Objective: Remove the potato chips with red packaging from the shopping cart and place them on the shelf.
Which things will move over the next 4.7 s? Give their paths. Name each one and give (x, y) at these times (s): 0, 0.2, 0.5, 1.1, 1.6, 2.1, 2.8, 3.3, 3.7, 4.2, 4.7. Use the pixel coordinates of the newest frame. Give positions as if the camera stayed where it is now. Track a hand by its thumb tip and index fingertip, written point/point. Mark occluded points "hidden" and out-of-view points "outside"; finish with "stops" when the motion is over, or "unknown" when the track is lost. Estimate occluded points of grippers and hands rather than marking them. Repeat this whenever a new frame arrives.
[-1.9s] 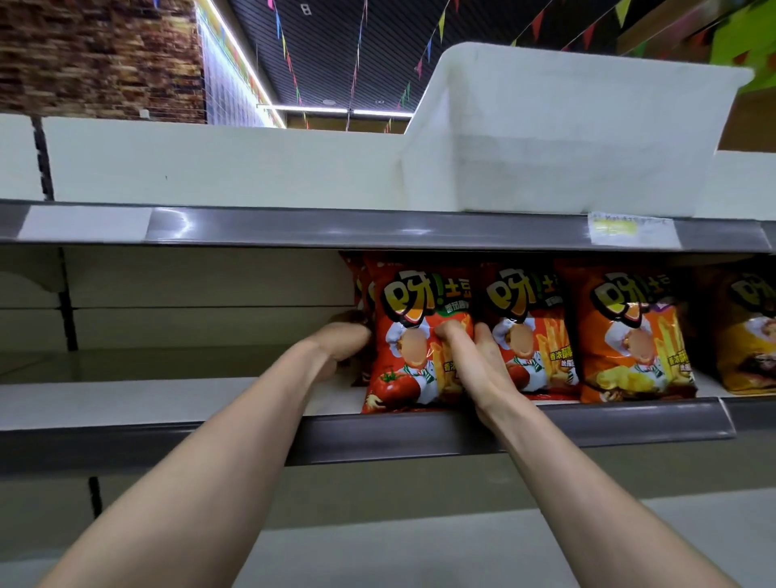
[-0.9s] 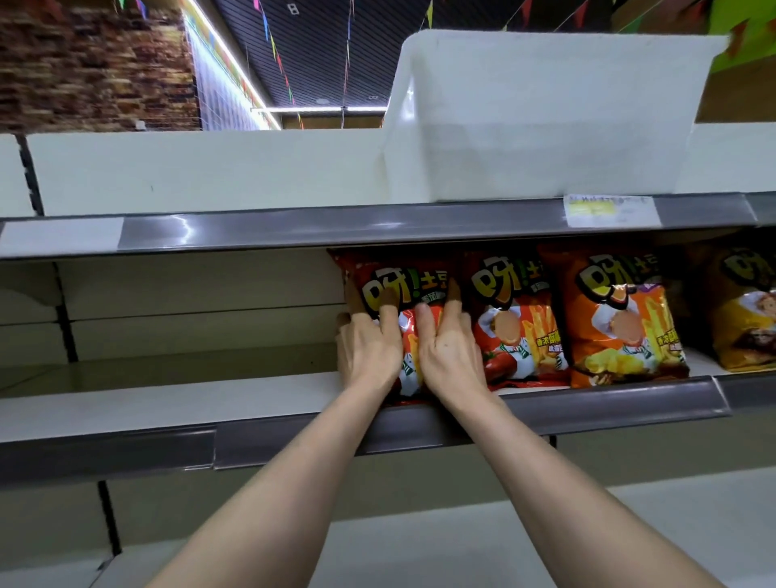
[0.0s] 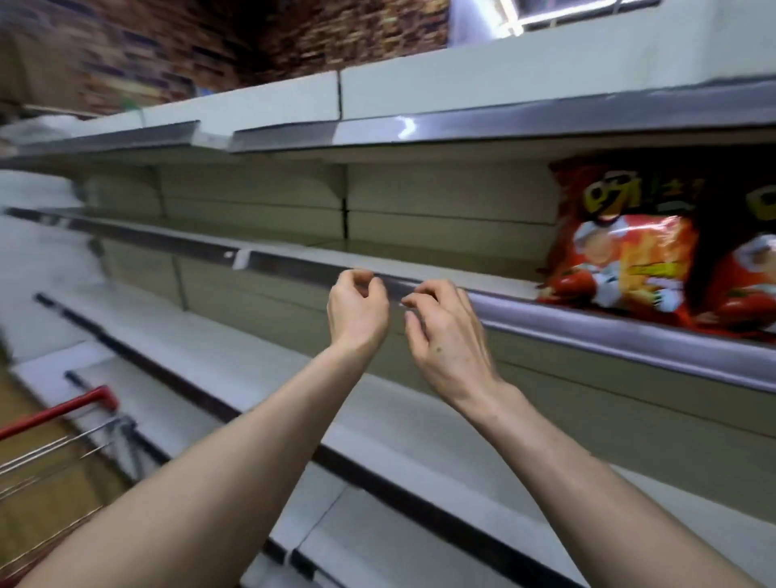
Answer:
red chip bag: hidden hidden hidden outside outside outside outside outside outside outside (126, 501)
red chip bag: hidden hidden outside outside outside outside outside outside outside outside (14, 581)
left hand: (373, 277)/(374, 279) (276, 338)/(278, 337) (144, 434)/(148, 434) outside outside outside outside outside outside outside (38, 541)/(84, 543)
right hand: (410, 313)/(408, 309) (303, 365)/(302, 364) (173, 452)/(175, 448) outside outside outside outside outside outside outside (134, 474)/(152, 474)

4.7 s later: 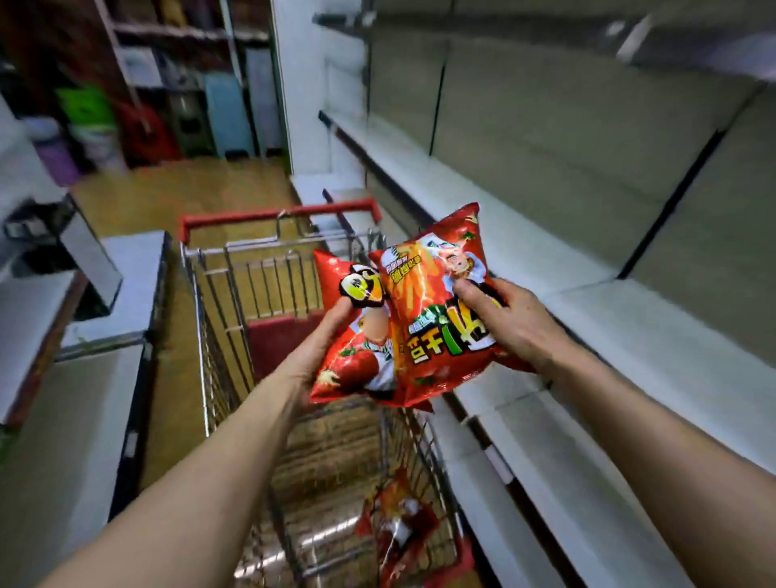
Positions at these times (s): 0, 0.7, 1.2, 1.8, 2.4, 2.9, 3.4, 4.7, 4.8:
red chip bag: (439, 306) outside hidden outside outside outside outside outside outside
red chip bag: (355, 330) outside outside outside outside hidden hidden hidden hidden
left hand: (362, 304)/(392, 325) outside outside outside unknown

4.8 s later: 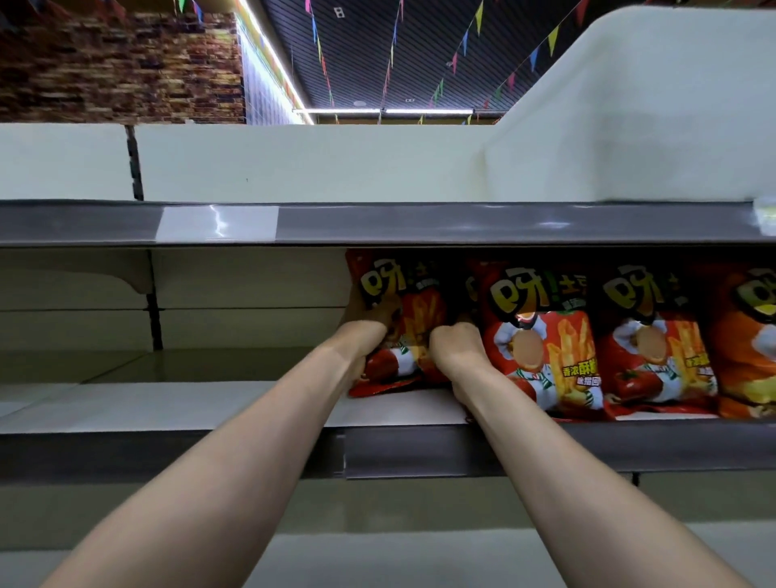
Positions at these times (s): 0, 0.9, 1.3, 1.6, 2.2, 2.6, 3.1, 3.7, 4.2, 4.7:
red chip bag: (398, 323) (396, 319) (409, 315) (416, 333) stops
left hand: (404, 292)/(383, 279) (398, 260)/(366, 266) (336, 284)/(311, 285) (204, 353)/(187, 345) outside unknown
right hand: (440, 336)/(433, 337) (396, 338)/(401, 336) (377, 346)/(383, 329) (238, 428)/(237, 384) outside unknown

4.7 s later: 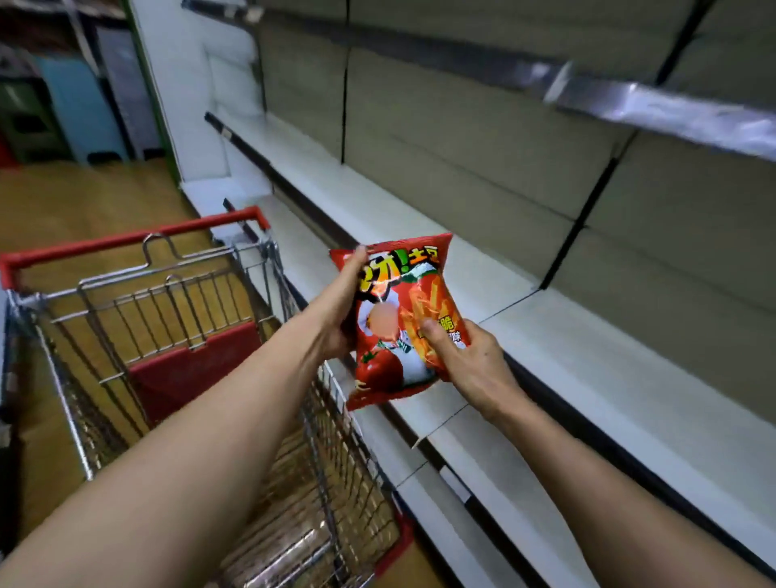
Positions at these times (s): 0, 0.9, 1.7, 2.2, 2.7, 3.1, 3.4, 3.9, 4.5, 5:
red chip bag: (400, 320) outside outside outside outside outside outside outside outside outside
left hand: (374, 253)/(406, 292) outside outside outside outside outside outside outside outside outside
right hand: (419, 320)/(425, 334) outside outside outside outside outside outside outside outside outside

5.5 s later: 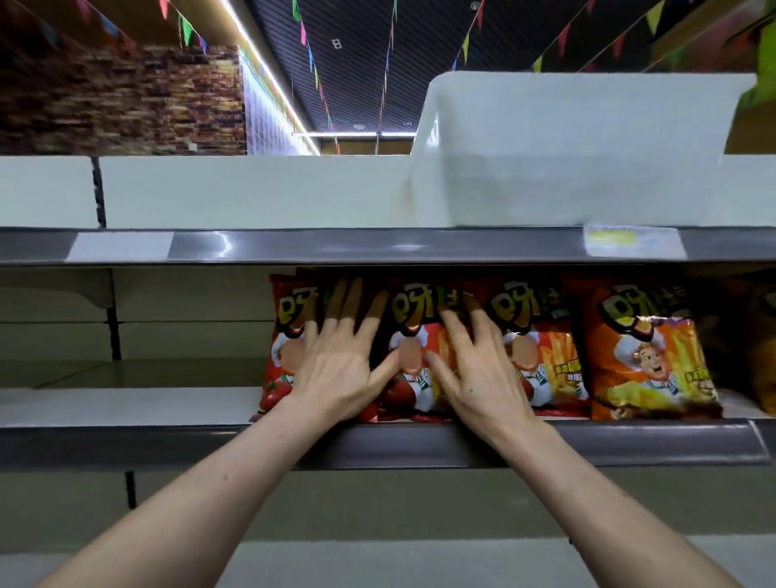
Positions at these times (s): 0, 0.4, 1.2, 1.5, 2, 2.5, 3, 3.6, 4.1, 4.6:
yellow chip bag: (761, 346) (761, 346) (761, 346) (761, 346) (761, 346) (761, 346) (761, 346) (761, 346) (761, 346) (746, 342)
left hand: (404, 342)/(379, 291) (380, 341)/(341, 319) (438, 370)/(410, 329) (539, 361)/(499, 312) (551, 355)/(538, 298) (668, 350)/(634, 298) (683, 340)/(619, 302) (661, 360)/(586, 311) (727, 363)/(688, 305) outside/(735, 338)
right hand: (427, 349)/(444, 307) (430, 344)/(458, 295) (451, 344)/(447, 307) (539, 343)/(557, 313) (572, 335)/(566, 307) (678, 328)/(687, 324) (664, 310)/(654, 320) (637, 328)/(632, 303) (719, 333)/(689, 309) outside

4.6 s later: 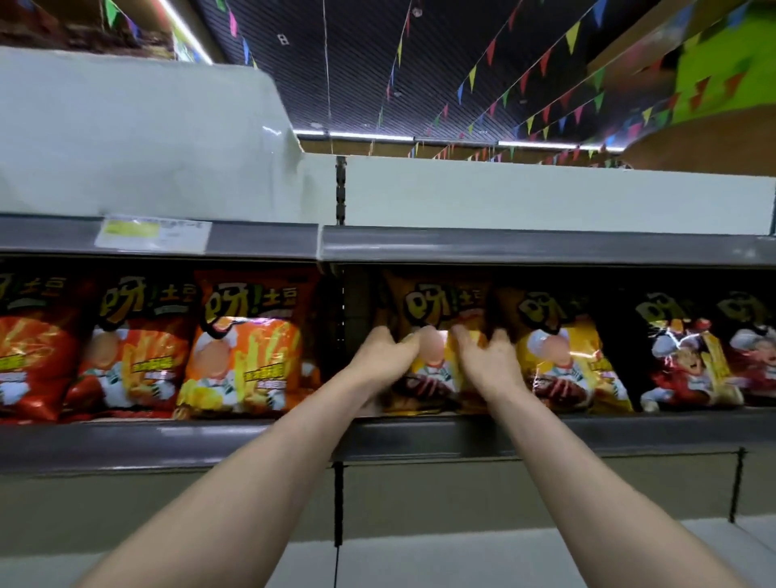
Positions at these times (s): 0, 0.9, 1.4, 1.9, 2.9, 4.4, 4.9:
yellow chip bag: (439, 343) (421, 344) (422, 346) (422, 346) (431, 345) stops
yellow chip bag: (564, 352) (564, 352) (564, 352) (564, 352) (528, 340) (512, 346) (512, 346)
black chip bag: (681, 352) (681, 352) (681, 352) (681, 352) (681, 352) (681, 352) (647, 342)
left hand: (430, 329)/(399, 339) (433, 336)/(426, 354) unknown
right hand: (454, 325)/(486, 328) (460, 302)/(478, 304) (416, 316)/(466, 275) (419, 318)/(464, 276) (550, 322)/(575, 305) (658, 322)/(648, 304) (666, 320)/(659, 330)

